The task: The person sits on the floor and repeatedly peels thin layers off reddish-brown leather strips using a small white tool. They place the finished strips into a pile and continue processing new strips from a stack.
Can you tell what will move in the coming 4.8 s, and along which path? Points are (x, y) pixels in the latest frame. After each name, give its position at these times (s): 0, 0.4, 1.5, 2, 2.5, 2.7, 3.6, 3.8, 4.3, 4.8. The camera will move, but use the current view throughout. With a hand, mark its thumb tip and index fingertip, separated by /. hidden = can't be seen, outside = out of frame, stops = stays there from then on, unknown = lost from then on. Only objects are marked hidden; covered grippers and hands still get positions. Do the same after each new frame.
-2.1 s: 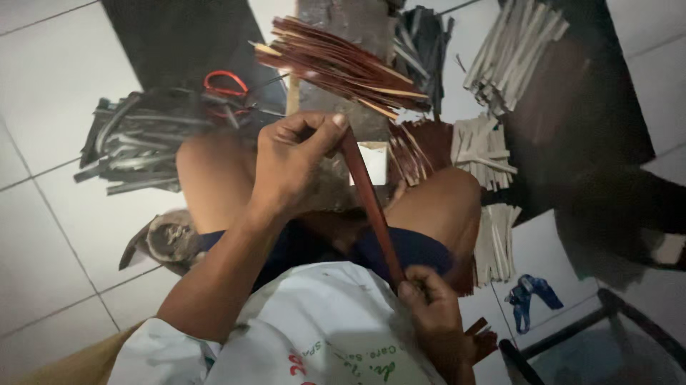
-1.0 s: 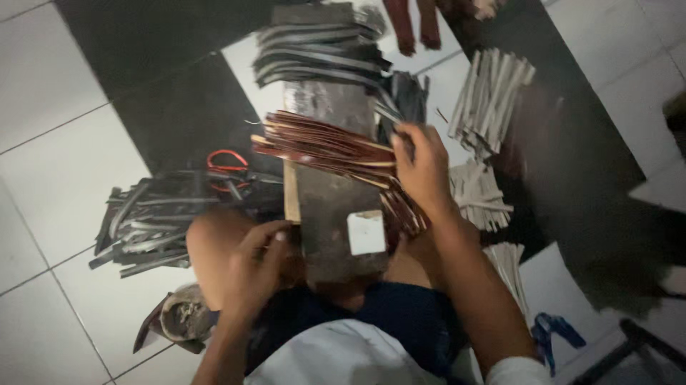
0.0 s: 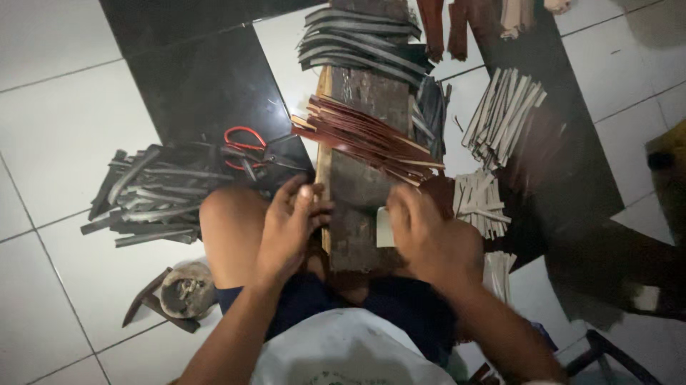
reddish-brown leather strip: hidden hidden hidden hidden (395, 237) (376, 232) (371, 227) (373, 230) (374, 230) (360, 213)
left hand: (306, 191)/(305, 179) (329, 212)/(325, 186) (338, 205)/(330, 189) (335, 202)/(329, 186) (331, 203)/(325, 190) (329, 200)/(326, 191) (336, 193)/(326, 186) (334, 199)/(341, 191) (333, 218)/(346, 202) (332, 218)/(342, 194)
right hand: (396, 206)/(393, 193) (391, 186)/(392, 174) (360, 131)/(367, 119) (363, 98)/(367, 93) (388, 225)/(388, 217) (370, 219)/(368, 218) (366, 218)/(370, 217) (370, 222)/(378, 223) (368, 223)/(377, 223) (352, 200)/(364, 203)

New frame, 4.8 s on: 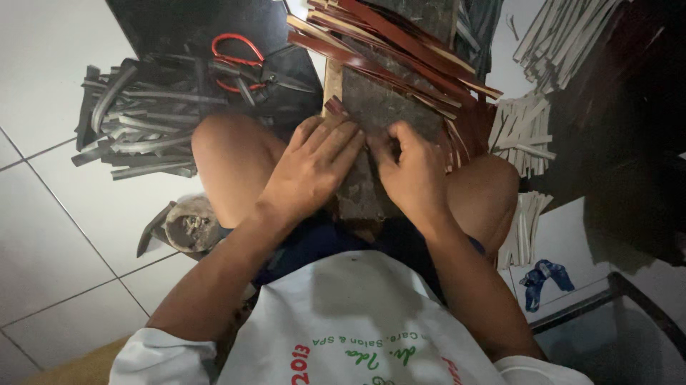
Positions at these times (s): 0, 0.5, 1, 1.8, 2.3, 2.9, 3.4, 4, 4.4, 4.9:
reddish-brown leather strip: (382, 156) (386, 162) (382, 163) (375, 146) stops
left hand: (346, 162)/(360, 131) (348, 164)/(365, 138) (359, 178)/(372, 151) (344, 163)/(367, 135) (351, 166)/(371, 140) (368, 187)/(387, 158) (371, 189)/(390, 162) (382, 207)/(404, 176) (390, 212)/(416, 188) (381, 209)/(408, 181)
right hand: (371, 138)/(387, 141) (397, 175)/(403, 174) (391, 173)/(404, 171) (393, 166)/(397, 165) (392, 167)/(403, 162) (417, 188)/(423, 185) (419, 188)/(427, 187) (424, 198)/(430, 194) (426, 200)/(431, 192) (419, 199)/(435, 184)

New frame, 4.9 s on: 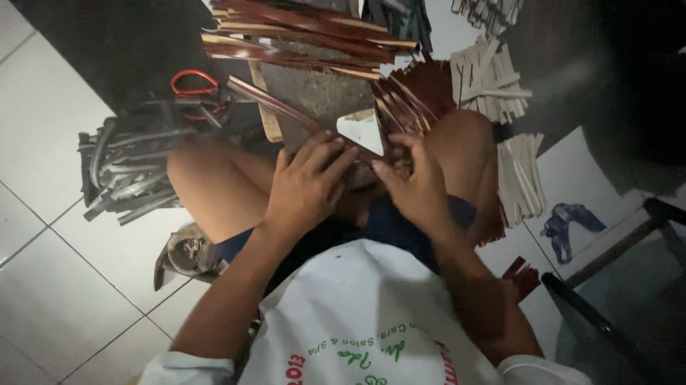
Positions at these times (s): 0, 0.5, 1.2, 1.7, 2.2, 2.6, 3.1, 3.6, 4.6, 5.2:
reddish-brown leather strip: (313, 126) (341, 130) (415, 152) (666, 161) outside outside outside outside outside hidden
left hand: (339, 184)/(353, 149) (380, 198)/(384, 188) (410, 144)/(409, 157) (674, 205)/(616, 200) unknown
right hand: (378, 167)/(391, 147) (397, 189)/(398, 179) (459, 260)/(464, 245) (599, 235)/(577, 215) (606, 360)/(586, 329) (621, 369)/(619, 344) outside/(576, 360) outside/(608, 355) outside outside

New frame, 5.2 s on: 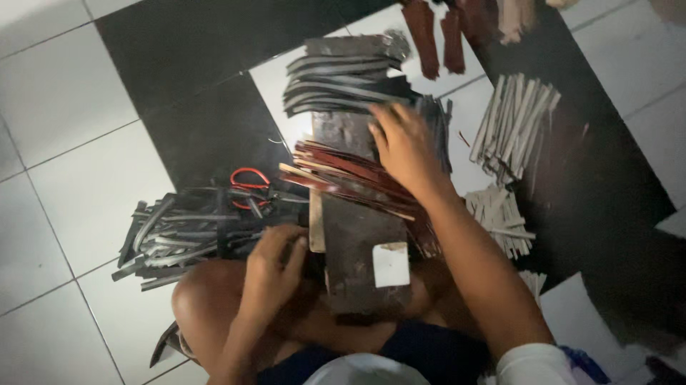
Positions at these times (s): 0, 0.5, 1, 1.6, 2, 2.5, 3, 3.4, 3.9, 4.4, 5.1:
dark grey padding strip: hidden (336, 91) (334, 103) (375, 259) (374, 268) (361, 263) (348, 259) (350, 261) hidden hidden hidden
reddish-brown leather strip: hidden hidden hidden hidden hidden (375, 271) (371, 274) (370, 274) (364, 274) (365, 277) (359, 262)
left hand: (301, 242)/(299, 231) (296, 256)/(295, 247) (303, 261)/(299, 247) (326, 236)/(311, 220) (336, 239)/(323, 223) (327, 245)/(324, 234) (326, 247)/(322, 237) (331, 243)/(323, 238) (326, 242)/(322, 235) (323, 265)/(334, 252) (320, 264)/(331, 242)
right hand: (370, 123)/(372, 101) (362, 92)/(367, 87) (374, 144)/(376, 135) (355, 169)/(359, 150) (377, 172)/(379, 167) (362, 252)/(364, 252) (354, 250)/(361, 254) (354, 253)/(359, 258) (357, 262)/(366, 258) (354, 266)/(367, 263) (368, 268)/(377, 267)

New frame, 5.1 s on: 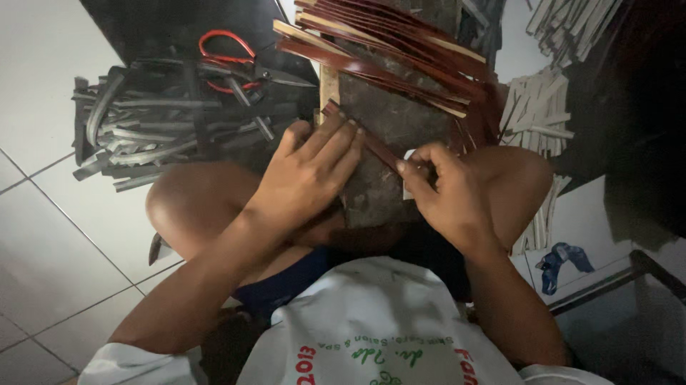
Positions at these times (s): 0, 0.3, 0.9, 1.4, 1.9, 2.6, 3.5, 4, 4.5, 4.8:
reddish-brown leather strip: (390, 158) (391, 160) (382, 153) (378, 149) (375, 148) (369, 146) (369, 147) (371, 145) (378, 145) (369, 169)
left hand: (341, 160)/(357, 131) (341, 161)/(363, 136) (353, 174)/(371, 139) (355, 168)/(372, 136) (362, 177)/(379, 147) (386, 197)/(404, 167) (395, 212)/(414, 182) (397, 213)/(426, 191) (387, 213)/(415, 182) (405, 222)/(408, 218)
right hand: (399, 166)/(409, 164) (402, 167)/(411, 167) (389, 162)/(405, 160) (409, 175)/(416, 172) (410, 177)/(421, 176) (428, 195)/(433, 192) (431, 201)/(432, 192) (439, 199)/(437, 188) (425, 192)/(437, 185) (424, 218)/(424, 205)

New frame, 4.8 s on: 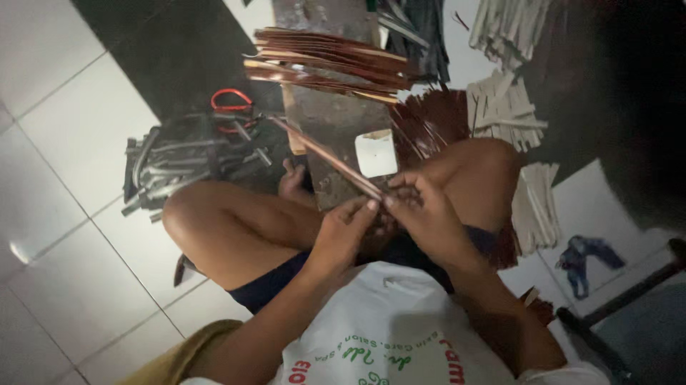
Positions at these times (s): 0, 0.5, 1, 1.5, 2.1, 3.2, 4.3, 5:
reddish-brown leather strip: (334, 163) (363, 189) (387, 189) (567, 54) hidden hidden hidden hidden
dark grey padding strip: hidden hidden hidden hidden outside (348, 170) (325, 158) (336, 164)
left hand: (373, 205)/(380, 205) (348, 172)/(347, 180) (334, 122)/(337, 134) (325, 141)/(333, 150) (291, 155)/(302, 155) (307, 130)/(299, 120) (304, 140)/(296, 127) (300, 129)/(295, 125)
right hand: (390, 200)/(391, 190) (417, 245)/(413, 241) (441, 265)/(441, 260) (563, 152)/(561, 146) (404, 15)/outside (371, 126)/(373, 115) (349, 155)/(353, 150) (342, 150)/(347, 150)

